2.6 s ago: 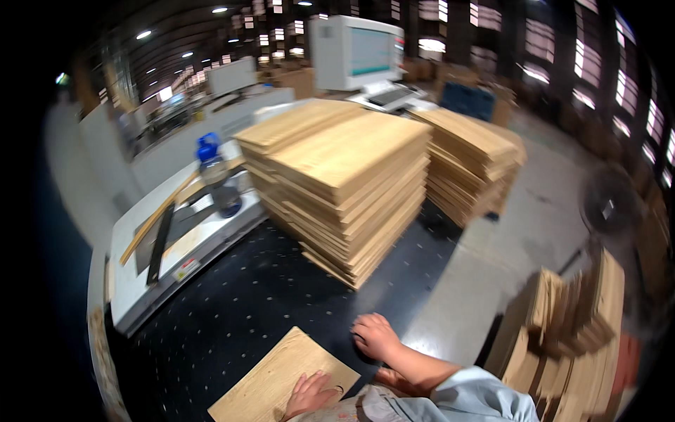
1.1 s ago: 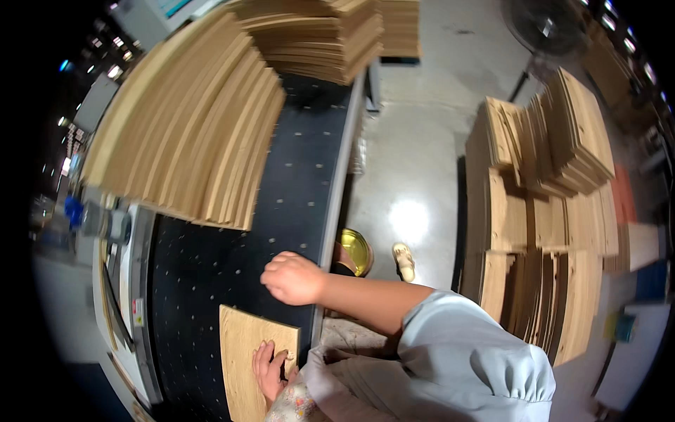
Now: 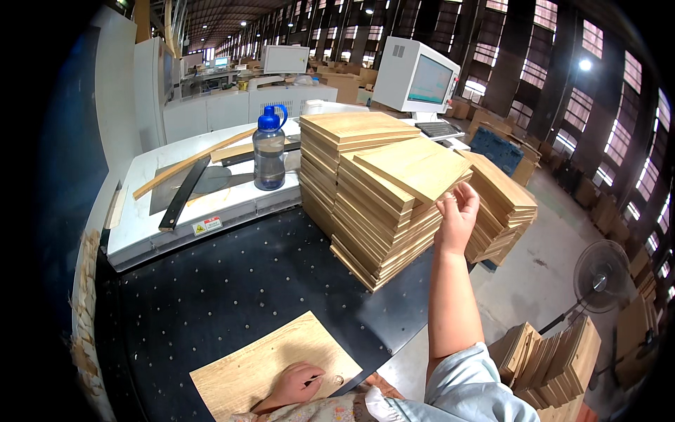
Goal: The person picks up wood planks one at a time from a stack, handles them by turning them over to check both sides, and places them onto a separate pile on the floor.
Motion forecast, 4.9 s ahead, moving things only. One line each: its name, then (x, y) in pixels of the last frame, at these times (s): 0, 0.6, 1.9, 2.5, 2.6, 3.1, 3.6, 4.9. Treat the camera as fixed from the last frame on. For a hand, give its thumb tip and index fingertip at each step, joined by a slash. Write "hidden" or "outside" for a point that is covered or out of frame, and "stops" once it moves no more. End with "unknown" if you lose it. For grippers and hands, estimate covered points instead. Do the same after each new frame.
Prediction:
plain light wood plank: (415, 165) (407, 191) (334, 288) (299, 295) (288, 302) (267, 317) stops
left hand: (322, 380)/(323, 373) (321, 378)/(323, 372) (167, 356)/(157, 337) (236, 372)/(239, 347) (223, 376)/(225, 349) (183, 374)/(192, 353) (186, 374)/(192, 353) (177, 371)/(194, 350)
right hand: (447, 193)/(457, 185) (441, 213)/(421, 211) (358, 339)/(348, 307) (337, 337)/(326, 310) (352, 326)/(337, 297) (350, 333)/(337, 300) (349, 334)/(335, 302) (336, 335)/(323, 298)

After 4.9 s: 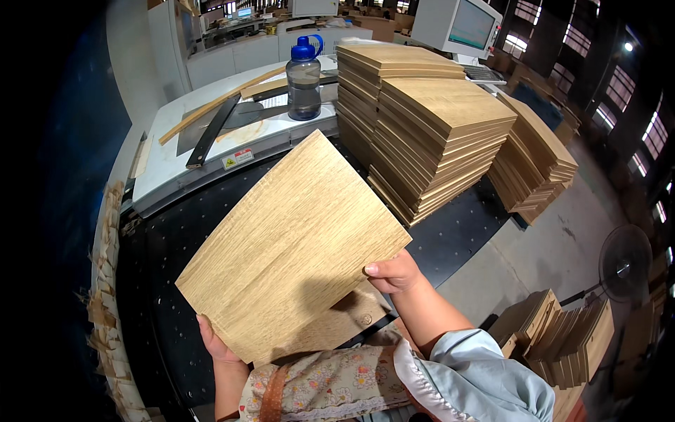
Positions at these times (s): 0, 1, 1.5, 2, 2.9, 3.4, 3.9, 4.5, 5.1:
plain light wood plank: (292, 251) (282, 254) (277, 276) (282, 297) (267, 315) (274, 212) (484, 172) (442, 172) (283, 213)
light wood plank with drilled holes: hidden hidden hidden (216, 196) (216, 196) (216, 196) (242, 193) (233, 229) (250, 334)
left hand: (197, 315)/(217, 291) (205, 286)/(214, 263) (222, 326)/(209, 296) (228, 349)/(217, 328) (237, 353)/(227, 336) (197, 283)/(182, 259) (222, 232)/(216, 224) (226, 283)/(224, 281) (254, 373)/(248, 358)
right hand: (367, 270)/(356, 229) (388, 261)/(370, 232) (364, 261)/(346, 258) (352, 287)/(337, 298) (289, 307)/(272, 273) (347, 256)/(350, 232) (517, 223)/(506, 198) (481, 220)/(473, 196) (320, 220)/(318, 213)

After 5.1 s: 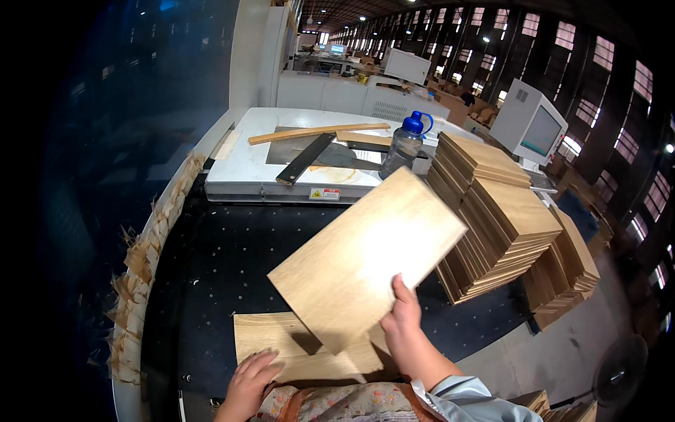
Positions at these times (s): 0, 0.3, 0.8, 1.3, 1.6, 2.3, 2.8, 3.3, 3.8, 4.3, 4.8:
plain light wood plank: (367, 258) (325, 266) (295, 257) (288, 252) (261, 230) (236, 222) stops
light wood plank with drilled holes: (301, 348) (327, 331) stops
left hand: (278, 383)/(282, 368) (309, 349)/(310, 319) (268, 285)/(272, 274) (330, 290)/(334, 265) (297, 257)/(298, 239) (269, 239)/(244, 229) (273, 239)/(257, 236) (253, 238)/(241, 238) (250, 233)/(241, 234) (245, 232)/(243, 231) (253, 222)/(240, 216)
right hand: (400, 275)/(395, 269) (344, 277)/(339, 274) (316, 291)/(304, 288) (442, 336)/(444, 331) (437, 344)/(439, 336) (433, 345)/(437, 337) (431, 345)/(434, 338) stops

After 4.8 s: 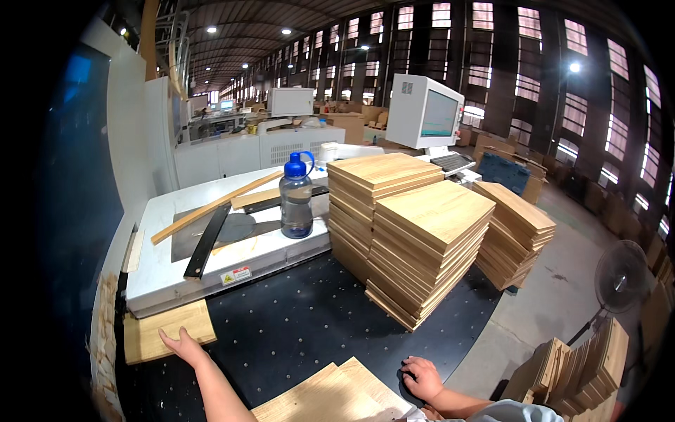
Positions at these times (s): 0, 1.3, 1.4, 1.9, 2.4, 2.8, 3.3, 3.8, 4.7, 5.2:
left hand: (182, 328)/(169, 325) (333, 390)/(318, 370) (328, 391)/(314, 371) (326, 394)/(313, 372) (343, 391)/(324, 373) (346, 388)/(325, 373) stops
right hand: (405, 377)/(403, 370) (420, 356)/(418, 349) (467, 329)/(468, 318) (585, 240)/(595, 235) (588, 233)/(596, 230) (583, 233)/(590, 229) (580, 233)/(586, 228) (575, 235)/(582, 230) (570, 230)/(575, 227) (568, 214)/(566, 202)

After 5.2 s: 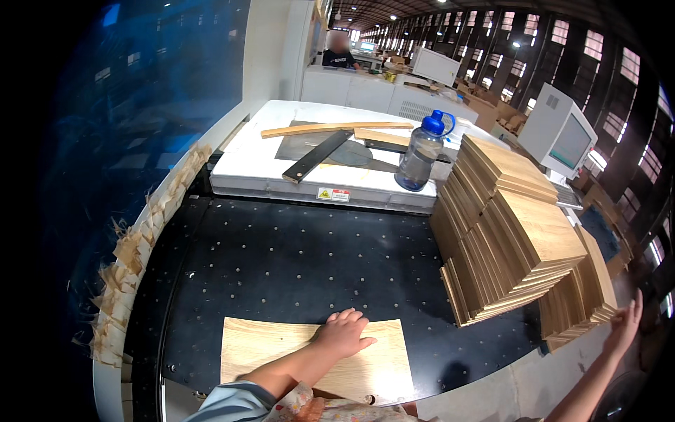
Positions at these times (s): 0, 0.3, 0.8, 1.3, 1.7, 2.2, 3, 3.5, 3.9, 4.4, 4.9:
light wood plank with drilled holes: (314, 361) (314, 361) (314, 361) (314, 361) (324, 346) (316, 354) (322, 358) (359, 351) (371, 350) (376, 353) (376, 353)
left hand: (374, 340)/(364, 321) (372, 339)/(363, 321) (366, 340)/(356, 325) (354, 334)/(351, 314) (241, 315)/(231, 292) (258, 372)/(238, 347) (241, 395)/(248, 371) (261, 355)/(259, 324) (278, 344)/(280, 315) (278, 344)/(282, 314) (245, 356)/(243, 327)
right hand: (634, 300)/(637, 288) (390, 401)/(382, 378) (371, 403)/(363, 385) (354, 401)/(353, 376) (375, 385)/(382, 363) (395, 379)/(402, 359) (401, 394)/(397, 373) (391, 382)/(387, 364) (386, 378)/(380, 358) (421, 386)/(427, 360) (626, 312)/(629, 299)

